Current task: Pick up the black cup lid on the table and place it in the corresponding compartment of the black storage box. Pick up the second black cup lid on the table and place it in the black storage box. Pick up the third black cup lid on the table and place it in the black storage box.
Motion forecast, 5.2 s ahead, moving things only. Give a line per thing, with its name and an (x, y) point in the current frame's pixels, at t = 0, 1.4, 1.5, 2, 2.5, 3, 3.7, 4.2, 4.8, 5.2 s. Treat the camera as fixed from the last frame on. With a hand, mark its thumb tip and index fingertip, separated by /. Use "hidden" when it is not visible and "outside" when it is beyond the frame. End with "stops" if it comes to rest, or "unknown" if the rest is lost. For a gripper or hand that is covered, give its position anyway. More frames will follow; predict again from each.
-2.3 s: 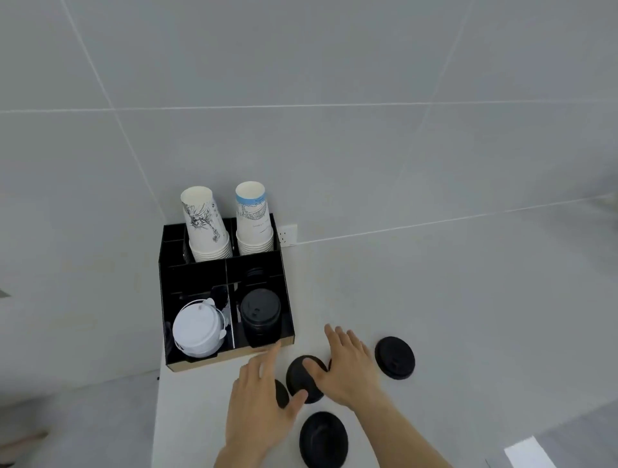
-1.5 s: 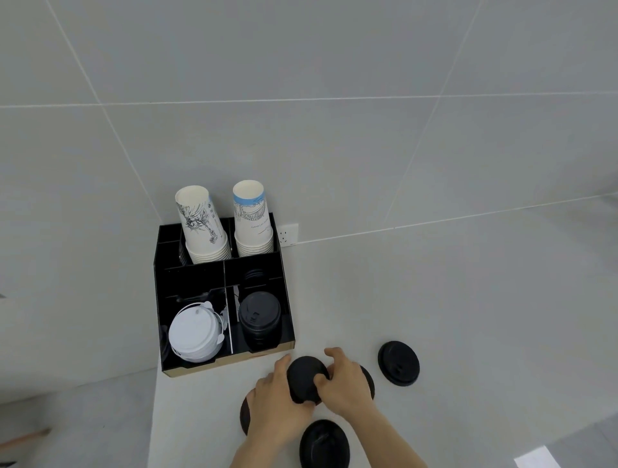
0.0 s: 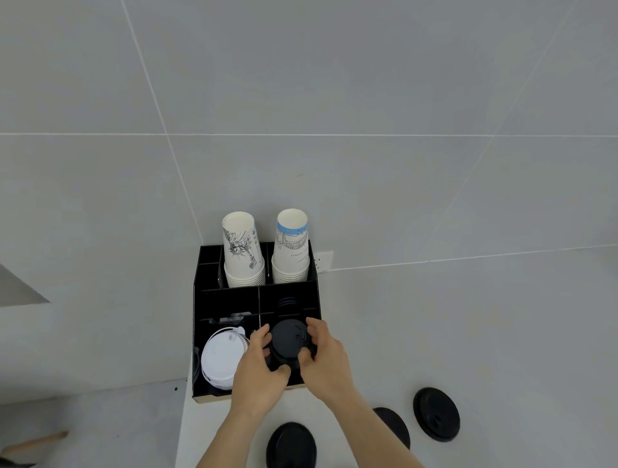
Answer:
black cup lid: (291, 448) (291, 448) outside (299, 395) (292, 332) (293, 336) stops
black cup lid: (392, 427) (392, 427) (392, 427) (392, 427) (392, 427) (392, 427) (392, 427) (392, 427) (385, 424) (349, 351)
left hand: (285, 371)/(269, 326) (286, 443)/(269, 424) (289, 442)/(271, 424) (280, 398)/(277, 364) (280, 355)/(272, 319) (283, 368)/(276, 326) (280, 368)/(270, 330) (342, 420)/(338, 400) (384, 445)/(369, 407) (331, 372)/(332, 341)
right hand: (305, 350)/(307, 320) (316, 432)/(319, 417) (310, 440)/(315, 422) (326, 375)/(320, 361) (317, 336)/(310, 318) (312, 339)/(310, 322) (323, 338)/(320, 322) (400, 411)/(400, 399) (413, 421)/(411, 407) (378, 347)/(376, 333)

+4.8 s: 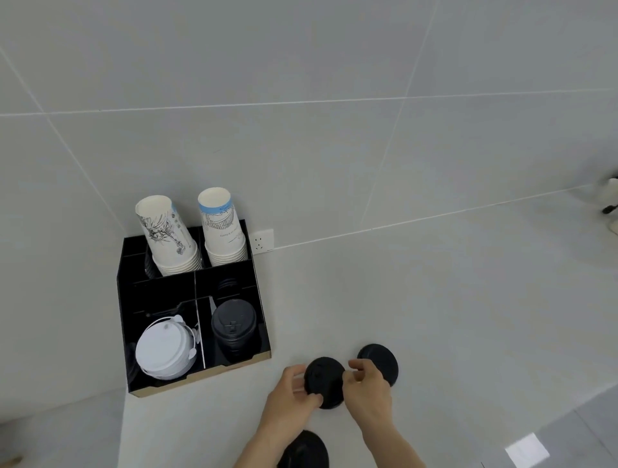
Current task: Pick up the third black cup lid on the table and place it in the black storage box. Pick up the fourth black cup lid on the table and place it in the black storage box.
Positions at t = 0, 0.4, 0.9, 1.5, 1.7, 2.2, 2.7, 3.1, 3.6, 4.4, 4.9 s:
black cup lid: (324, 382) (281, 320) (228, 312) (232, 318) (232, 319) (234, 314) (234, 314) (234, 314) (234, 314) hidden hidden
black cup lid: (305, 454) (305, 454) (305, 454) (305, 454) (305, 454) (305, 454) (305, 454) (287, 436) (246, 330) (232, 316) (231, 316)
left hand: (321, 401)/(310, 370) (261, 342)/(261, 312) (212, 335)/(210, 306) (221, 343)/(214, 314) (218, 345)/(205, 314) (230, 393)/(225, 365) (270, 464)/(264, 441) (272, 443)/(264, 419) (217, 342)/(214, 316) (215, 338)/(210, 308) (215, 345)/(211, 314)
right hand: (350, 375)/(349, 363) (308, 312)/(306, 299) (247, 313)/(244, 300) (240, 321)/(242, 304) (245, 320)/(247, 303) (296, 359)/(296, 350) (321, 429)/(328, 418) (301, 407)/(304, 399) (268, 307)/(265, 300) (248, 304)/(245, 296) (252, 305)/(247, 298)

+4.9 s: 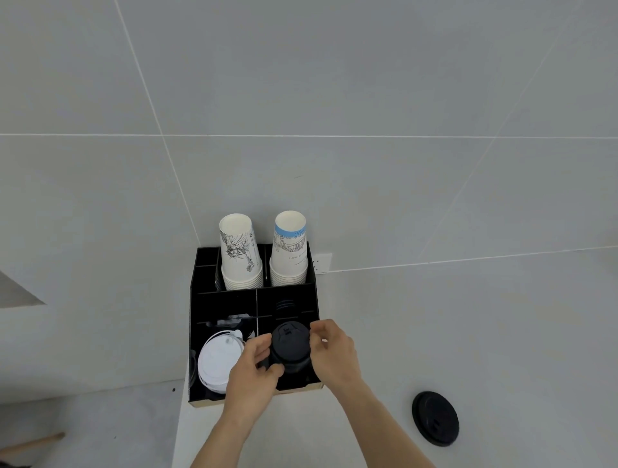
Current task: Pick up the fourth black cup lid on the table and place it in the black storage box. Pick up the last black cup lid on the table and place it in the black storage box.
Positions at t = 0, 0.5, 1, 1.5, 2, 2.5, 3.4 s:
black cup lid: (436, 418) (436, 418) (436, 418) (444, 419) (426, 388) (330, 344) (290, 336)
left hand: (278, 370)/(277, 338) (280, 368)/(280, 337) (397, 410)/(394, 384) (448, 454)/(424, 403) (420, 417)/(404, 375) (312, 377)/(316, 340) (290, 349)/(273, 327)
right hand: (317, 335)/(310, 325) (353, 330)/(345, 321) (446, 391)/(443, 378) (471, 429)/(470, 409) (462, 399)/(452, 379) (362, 348)/(354, 327) (301, 343)/(304, 321)

